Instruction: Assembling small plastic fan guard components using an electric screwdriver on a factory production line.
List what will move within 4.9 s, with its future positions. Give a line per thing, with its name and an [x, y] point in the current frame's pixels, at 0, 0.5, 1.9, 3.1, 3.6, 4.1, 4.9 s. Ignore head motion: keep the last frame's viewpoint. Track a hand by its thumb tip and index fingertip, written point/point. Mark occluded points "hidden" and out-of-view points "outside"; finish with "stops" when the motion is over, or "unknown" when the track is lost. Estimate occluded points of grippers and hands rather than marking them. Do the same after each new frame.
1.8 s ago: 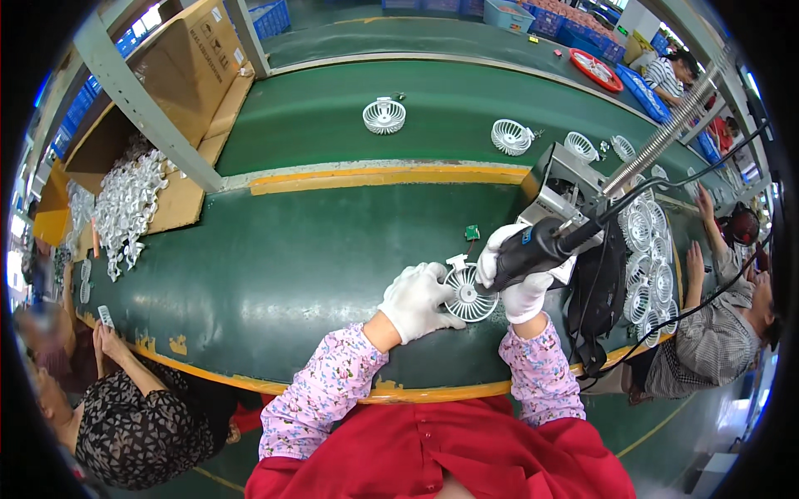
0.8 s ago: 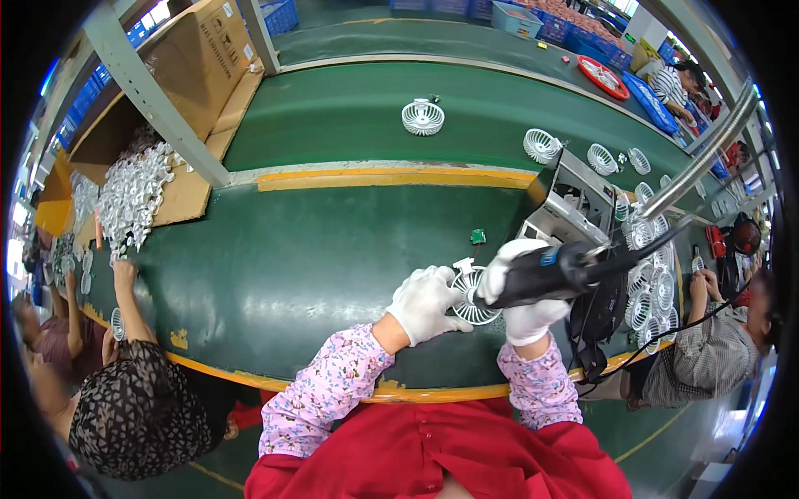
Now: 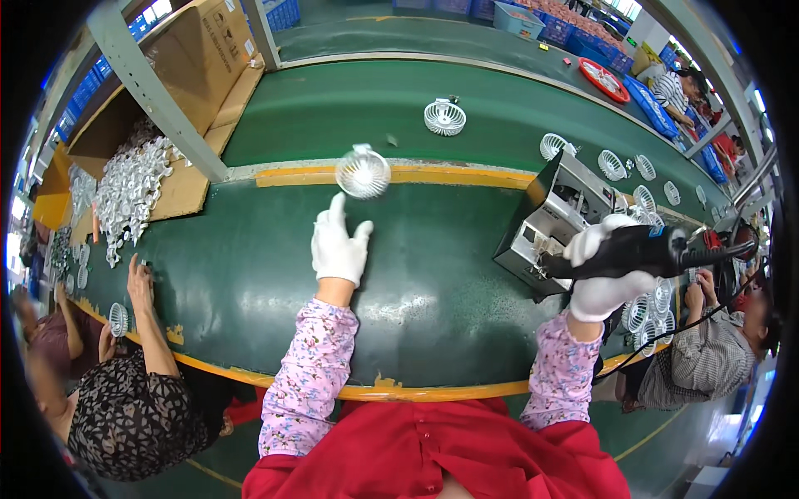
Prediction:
black electric screwdriver: [621, 253] [586, 276] [576, 282] [545, 264] [612, 249] [511, 259] [619, 244]
white plastic fan guard: [362, 173] [402, 133] stops
white plastic fan guard: hidden hidden [226, 225] [471, 291] [474, 290] [466, 292] [315, 128]
left hand: [372, 231]/[353, 203] [420, 260]/[415, 251] [261, 220]/[236, 227] [464, 323]/[453, 301] [463, 323]/[455, 302] [465, 323]/[452, 303] [412, 255]/[408, 242]
right hand: [649, 294]/[599, 219] [624, 309]/[571, 245] [615, 313]/[558, 254] [557, 301]/[517, 242] [638, 290]/[590, 223] [502, 303]/[481, 244] [647, 279]/[599, 216]

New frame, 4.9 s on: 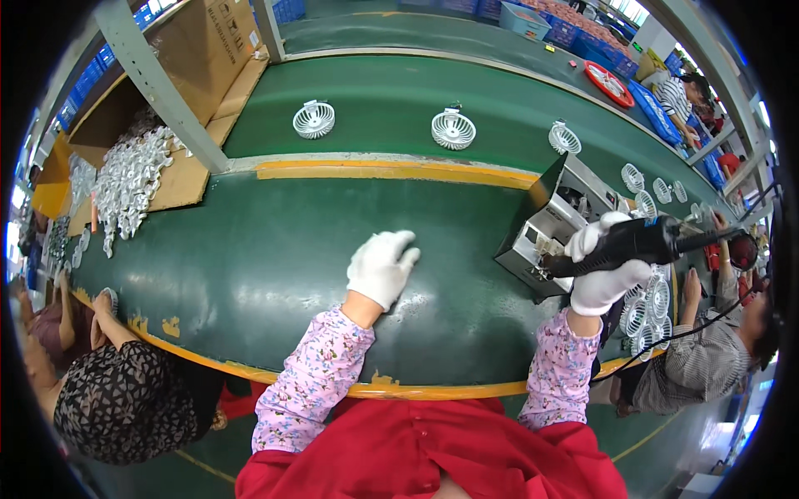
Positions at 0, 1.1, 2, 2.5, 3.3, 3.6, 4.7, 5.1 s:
black electric screwdriver: [622, 246] [591, 283] [535, 254] [624, 243] [510, 270] [599, 265] [561, 287] [556, 287]
white plastic fan guard: hidden [276, 195] [475, 294] [481, 292] [464, 293] [422, 221] [309, 120] [309, 120]
left hand: [413, 251]/[408, 237] [303, 215]/[282, 213] [455, 326]/[446, 302] [460, 326]/[448, 303] [463, 327]/[452, 302] [420, 261]/[407, 239] [409, 246]/[403, 237] [406, 243]/[400, 234]
right hand: [650, 282]/[603, 217] [629, 325]/[572, 253] [530, 291]/[505, 240] [652, 281]/[605, 215] [503, 309]/[479, 251] [625, 305]/[571, 229] [594, 322]/[538, 261] [590, 319]/[535, 259]

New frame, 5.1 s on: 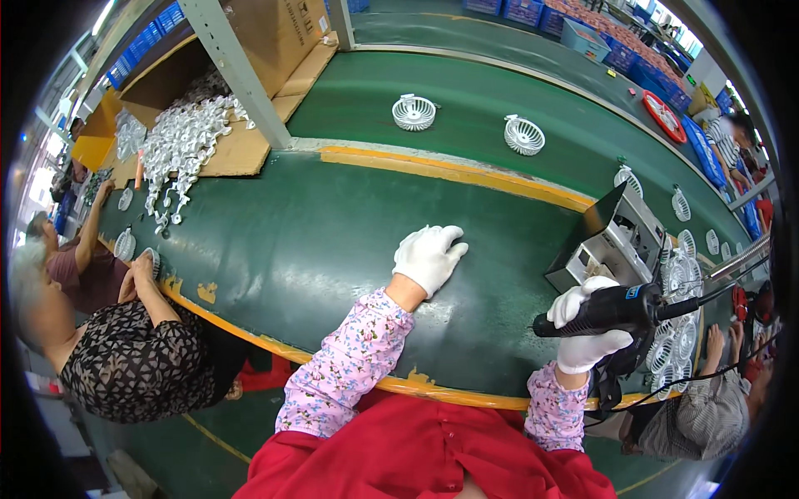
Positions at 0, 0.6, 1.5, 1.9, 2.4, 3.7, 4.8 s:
black electric screwdriver: [604, 312] [610, 311] [601, 287] [585, 274] [665, 285] [621, 294] [605, 294]
white plastic fan guard: hidden [268, 218] [519, 295] [520, 296] [521, 298] [509, 277] [441, 125]
white plastic fan guard: hidden hidden hidden hidden hidden [206, 255] [521, 293]
left hand: [463, 247]/[458, 237] [343, 194]/[309, 187] [496, 324]/[504, 295] [496, 324]/[496, 299] [496, 329]/[494, 306] [486, 296]/[484, 274] [495, 325]/[488, 300]
right hand: [631, 346]/[588, 282] [634, 346]/[593, 281] [614, 325]/[576, 259] [582, 308]/[561, 253] [680, 323]/[653, 253] [643, 329]/[601, 254] [619, 331]/[582, 263]

